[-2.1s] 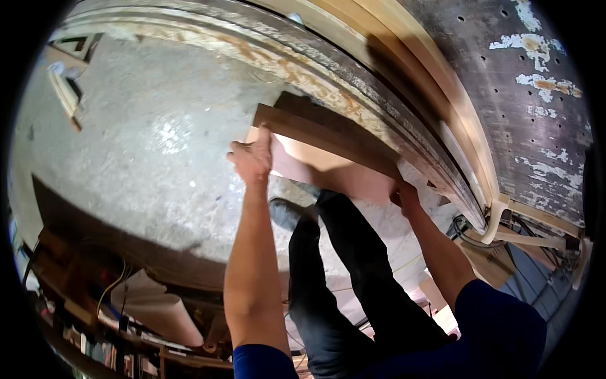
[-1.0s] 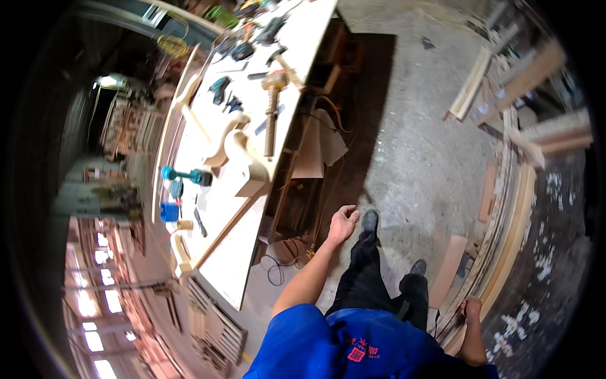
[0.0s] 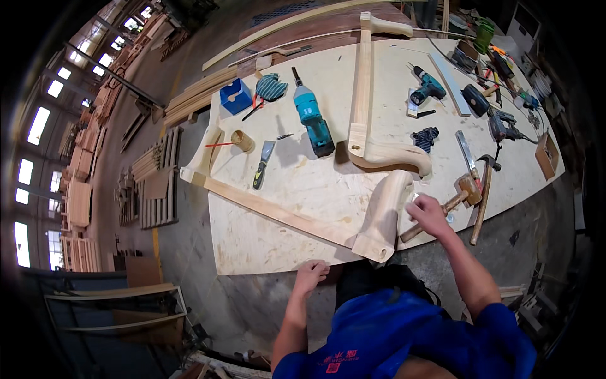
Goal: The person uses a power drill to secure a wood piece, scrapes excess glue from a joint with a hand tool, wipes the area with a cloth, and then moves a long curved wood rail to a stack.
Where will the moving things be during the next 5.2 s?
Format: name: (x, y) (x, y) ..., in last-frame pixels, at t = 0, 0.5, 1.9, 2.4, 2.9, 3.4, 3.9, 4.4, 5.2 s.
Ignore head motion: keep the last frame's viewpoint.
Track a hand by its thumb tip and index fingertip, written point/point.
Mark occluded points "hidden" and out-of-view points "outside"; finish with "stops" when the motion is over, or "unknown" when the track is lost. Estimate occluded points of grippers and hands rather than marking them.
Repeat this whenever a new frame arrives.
teal cordless impact driver: (312, 118) (334, 102) outside outside outside outside outside outside (271, 220)
left hand: (325, 264)/(328, 266) (295, 327)/(291, 326) outside outside outside outside outside outside outside
right hand: (406, 208)/(414, 212) (325, 104)/(319, 102) outside outside outside outside outside outside (280, 203)/(276, 196)

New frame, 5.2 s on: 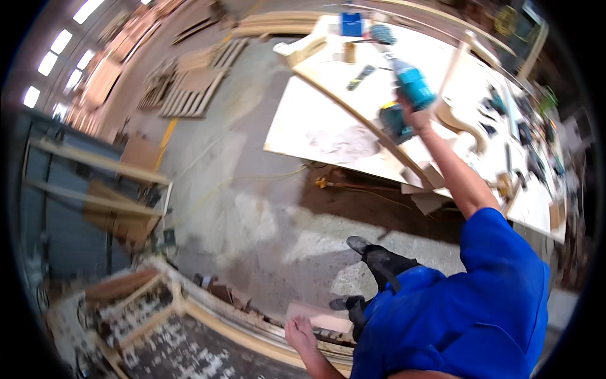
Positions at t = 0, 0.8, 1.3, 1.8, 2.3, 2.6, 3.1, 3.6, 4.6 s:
teal cordless impact driver: (409, 95) (427, 100) (437, 85) (427, 105) stops
putty knife with black and yellow handle: (361, 77) (361, 77) (361, 77) (361, 77) (361, 77) (361, 77) (361, 77) (361, 77) (374, 72)
left hand: (288, 323)/(290, 319) outside outside outside outside outside outside (272, 345)/(263, 337) (278, 277)/(268, 267)
right hand: (396, 101)/(394, 95) (400, 84)/(397, 81) (409, 101)/(413, 108) (345, 157)/(344, 155) (231, 323)/(234, 320) (260, 320)/(263, 314) (267, 307)/(273, 302) (294, 286)/(297, 280) (358, 87)/(364, 83)

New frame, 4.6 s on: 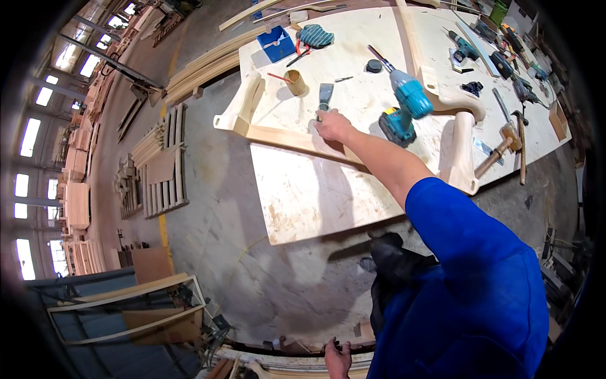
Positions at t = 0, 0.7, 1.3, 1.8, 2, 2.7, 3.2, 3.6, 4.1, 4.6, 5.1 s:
putty knife with black and yellow handle: (325, 100) (320, 39) outside (220, 269) (230, 329) (258, 369) outside (264, 376) (263, 378) (265, 367) (262, 372)
teal striped cloth: (315, 37) (304, 39) outside (208, 329) outside outside outside (294, 378) (295, 377) outside outside
left hand: (347, 342)/(334, 337) (328, 290)/(320, 287) (272, 235)/(264, 233) (212, 326)/(207, 315) (234, 377)/(234, 370) outside (300, 378)/(299, 375) (298, 374)/(296, 372) (297, 373)/(297, 371) (285, 376)/(282, 373) (290, 376)/(290, 375)
right hand: (318, 126)/(320, 114) (318, 39)/(325, 36) outside (230, 302)/(222, 297) (233, 352)/(235, 349) outside/(251, 375) outside (259, 377)/(261, 375) outside/(253, 378) outside/(272, 378) outside

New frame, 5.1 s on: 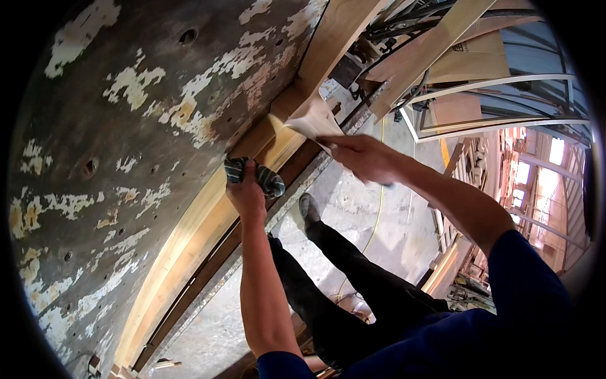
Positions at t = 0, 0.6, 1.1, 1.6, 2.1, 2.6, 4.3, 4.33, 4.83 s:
putty knife with black and yellow handle: (329, 145) (306, 110) (301, 106) (296, 97) (292, 187) (271, 128) (269, 125) (268, 123) (274, 118)
teal striped cloth: (255, 176) (253, 179) (252, 179) (253, 176) (250, 206) (246, 195) (243, 198) (243, 198) (247, 194)
left hand: (244, 163)/(246, 165) (250, 164)/(248, 169) (245, 163)/(244, 169) (247, 162)/(248, 166) (253, 191)/(253, 193) (237, 181)/(241, 184) (230, 184)/(236, 186) (230, 182)/(236, 184) (233, 180)/(237, 181)
right hand: (332, 148)/(325, 147) (325, 125)/(317, 111) (318, 123)/(311, 111) (313, 118)/(300, 103) (316, 191)/(301, 178) (292, 140)/(291, 135) (289, 139)/(288, 135) (290, 135)/(288, 132) (295, 126)/(300, 128)

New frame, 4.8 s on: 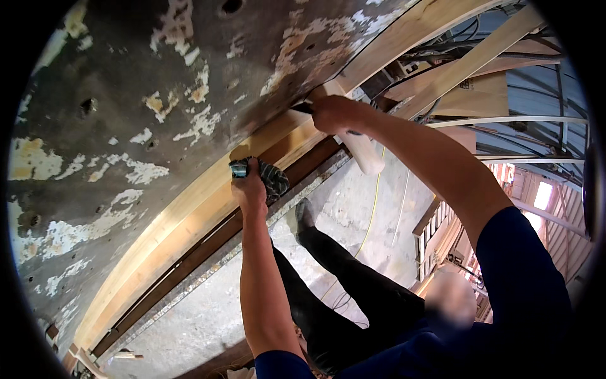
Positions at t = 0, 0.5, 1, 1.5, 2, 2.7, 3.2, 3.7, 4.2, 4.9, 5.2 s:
putty knife with black and yellow handle: (305, 108) (363, 213) (492, 167) hidden hidden (536, 61) (499, 202) hidden hidden hidden hidden
teal striped cloth: (261, 177) (286, 193) (317, 167) (350, 196) (366, 226) (375, 204) (427, 189) (358, 263) (370, 298) (379, 356) outside
left hand: (251, 159)/(253, 163) (274, 180)/(280, 173) (319, 140)/(314, 143) (355, 179)/(345, 170) (374, 209)/(365, 197) (369, 207)/(331, 151) (448, 168)/(428, 172) (369, 241)/(355, 230) (386, 293)/(361, 254) outside/(361, 292) outside/(203, 339)
right hand: (325, 119)/(327, 123) (331, 203)/(326, 212) (494, 172)/(470, 143) unknown

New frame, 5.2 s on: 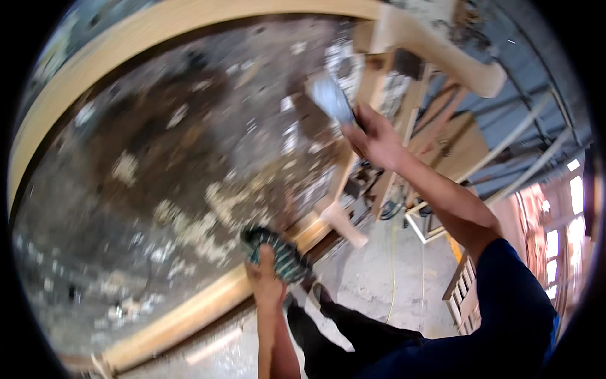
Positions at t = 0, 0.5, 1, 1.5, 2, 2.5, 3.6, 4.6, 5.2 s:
putty knife with black and yellow handle: (337, 106) (309, 318) outside outside (107, 357) (105, 350) outside (104, 369) outside
teal striped cloth: (276, 253) (278, 328) outside hidden outside outside outside outside outside
left hand: (264, 246)/(267, 239) (285, 325)/(277, 322) outside unknown
right hand: (344, 127)/(346, 122) (323, 319)/(317, 310) outside outside (111, 360)/(112, 358) (111, 354)/(109, 351) outside (107, 371)/(108, 370) outside

